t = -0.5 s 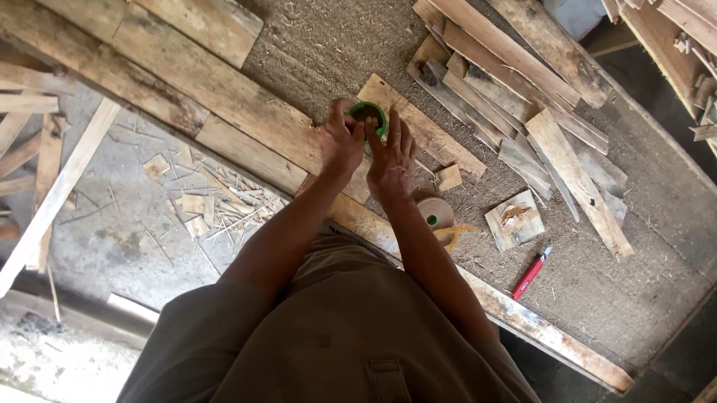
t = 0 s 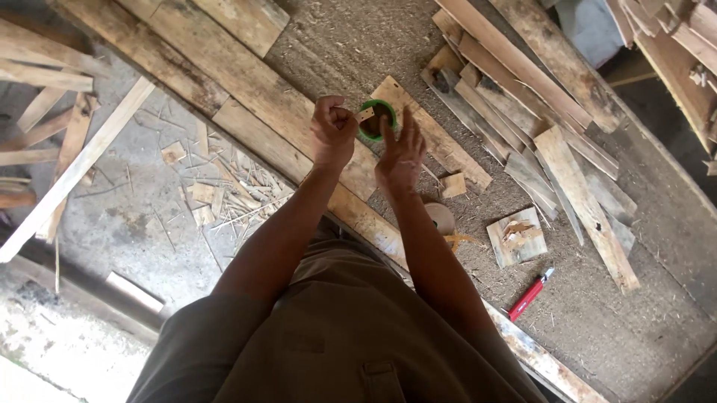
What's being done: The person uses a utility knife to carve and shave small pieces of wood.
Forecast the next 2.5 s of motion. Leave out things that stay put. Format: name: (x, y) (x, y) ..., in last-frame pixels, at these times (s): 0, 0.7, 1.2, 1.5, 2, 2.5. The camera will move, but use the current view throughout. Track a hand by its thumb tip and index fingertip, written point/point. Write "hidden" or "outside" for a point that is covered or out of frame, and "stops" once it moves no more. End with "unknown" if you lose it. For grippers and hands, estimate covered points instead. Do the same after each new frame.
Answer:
small strip of tan perforated paper tape: (365, 114) (290, 113) (241, 101) (247, 69) outside outside
left hand: (357, 115)/(344, 100) (281, 114)/(271, 98) (231, 102)/(222, 90) (230, 77)/(222, 65) outside outside
right hand: (399, 155)/(384, 115) (301, 111)/(305, 113) (253, 98)/(256, 102) (261, 66)/(264, 70) outside outside

